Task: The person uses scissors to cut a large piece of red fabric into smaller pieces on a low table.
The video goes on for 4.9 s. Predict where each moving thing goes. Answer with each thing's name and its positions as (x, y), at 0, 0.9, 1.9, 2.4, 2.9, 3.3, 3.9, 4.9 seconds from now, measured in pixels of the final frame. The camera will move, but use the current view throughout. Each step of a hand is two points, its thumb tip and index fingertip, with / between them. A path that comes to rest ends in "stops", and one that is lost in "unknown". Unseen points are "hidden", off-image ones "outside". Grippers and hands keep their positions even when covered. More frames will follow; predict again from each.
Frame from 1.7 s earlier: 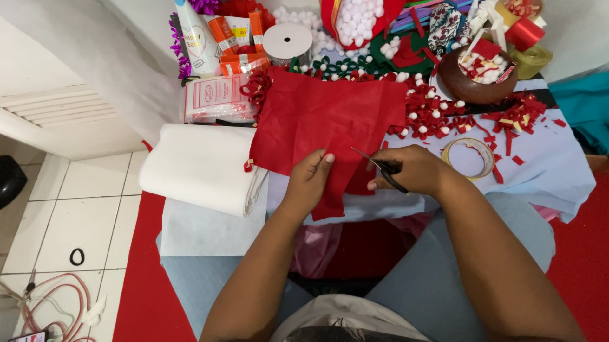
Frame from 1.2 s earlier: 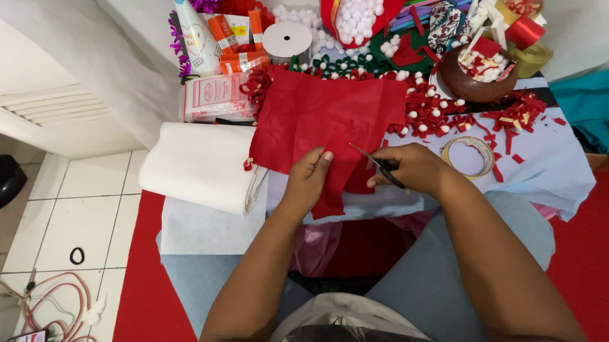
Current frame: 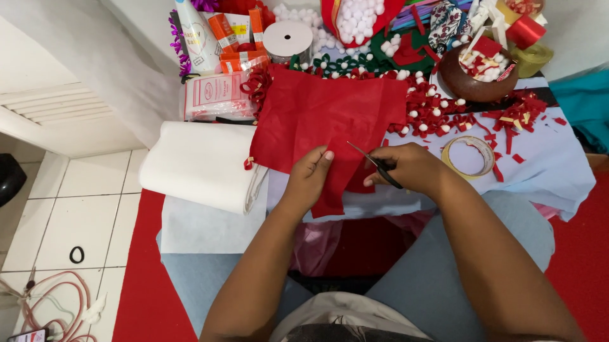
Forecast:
black-handled scissors: (378, 164) (373, 163) (378, 162) (412, 134) (442, 121) (403, 147) (395, 155) (404, 145)
small red fabric piece: (336, 175) (335, 174) (337, 175) (300, 157) (300, 153) (335, 190) (351, 198) (327, 157)
left hand: (326, 153)/(341, 156) (327, 155)/(342, 152) (333, 158)/(346, 158) (298, 138)/(299, 140) (288, 137)/(299, 128) (336, 171)/(339, 168) (348, 211)/(358, 198) (332, 157)/(331, 167)
right hand: (370, 185)/(369, 168) (366, 185)/(369, 172) (370, 183)/(373, 172) (388, 149)/(398, 117) (420, 135)/(441, 105) (377, 166)/(387, 136) (363, 176)/(375, 143) (390, 161)/(392, 124)

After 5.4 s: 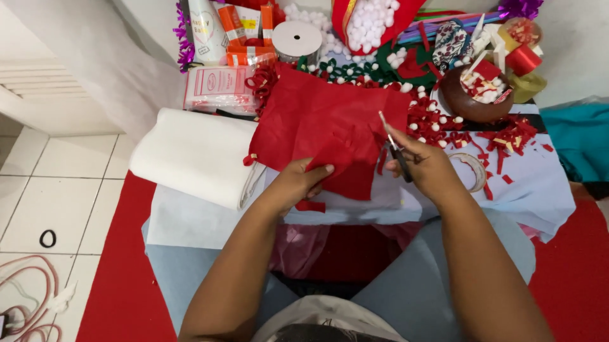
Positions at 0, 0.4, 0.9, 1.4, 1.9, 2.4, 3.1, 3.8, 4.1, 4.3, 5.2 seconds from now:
black-handled scissors: (396, 150) (375, 173) (377, 158) (363, 166) (366, 169) stops
small red fabric piece: (328, 161) (328, 160) (321, 159) (324, 161) (320, 159) (327, 166) (328, 167) (327, 167) (326, 166) (328, 167) (335, 174)
left hand: (333, 167)/(325, 180) (326, 160)/(319, 177) (316, 150)/(324, 165) (321, 157)/(324, 178) (316, 152)/(320, 178) (324, 156)/(325, 188) (324, 157)/(327, 188) (322, 156)/(324, 188) (321, 157)/(324, 187) (321, 158)/(325, 186) (331, 163)/(329, 198)
right hand: (386, 167)/(390, 126) (365, 191)/(362, 152) (366, 177)/(374, 137) (370, 188)/(361, 153) (364, 187)/(362, 162) (362, 187)/(360, 163) stops

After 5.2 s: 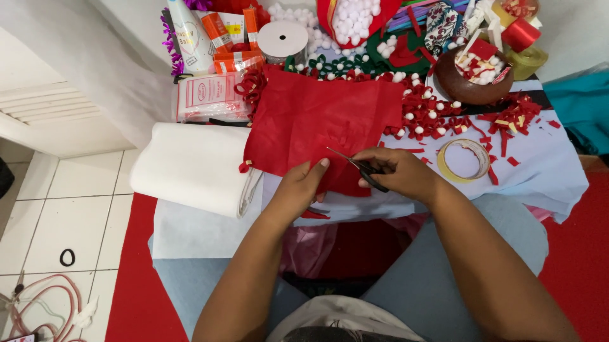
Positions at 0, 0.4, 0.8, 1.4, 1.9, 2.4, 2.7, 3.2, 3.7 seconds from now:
black-handled scissors: (361, 167) (359, 166) (359, 167) (359, 169) (359, 166) (359, 171) (361, 170) (373, 174) (380, 172)
small red fabric piece: (330, 171) (329, 170) (335, 175) (337, 177) (336, 174) (327, 172) (330, 173) (322, 197) (324, 192)
left hand: (325, 161)/(326, 195) (324, 161)/(327, 192) (330, 167)/(329, 196) (332, 169)/(330, 198) (331, 167)/(328, 195) (320, 159)/(323, 187) (325, 163)/(328, 184) (331, 181)/(339, 177) (329, 182)/(340, 180)
right hand: (359, 185)/(353, 159) (358, 184)/(354, 159) (359, 187)/(353, 161) (360, 187)/(355, 164) (359, 182)/(356, 163) (355, 187)/(353, 166) (358, 187)/(355, 166) (372, 192)/(365, 171) (384, 189)/(371, 170)

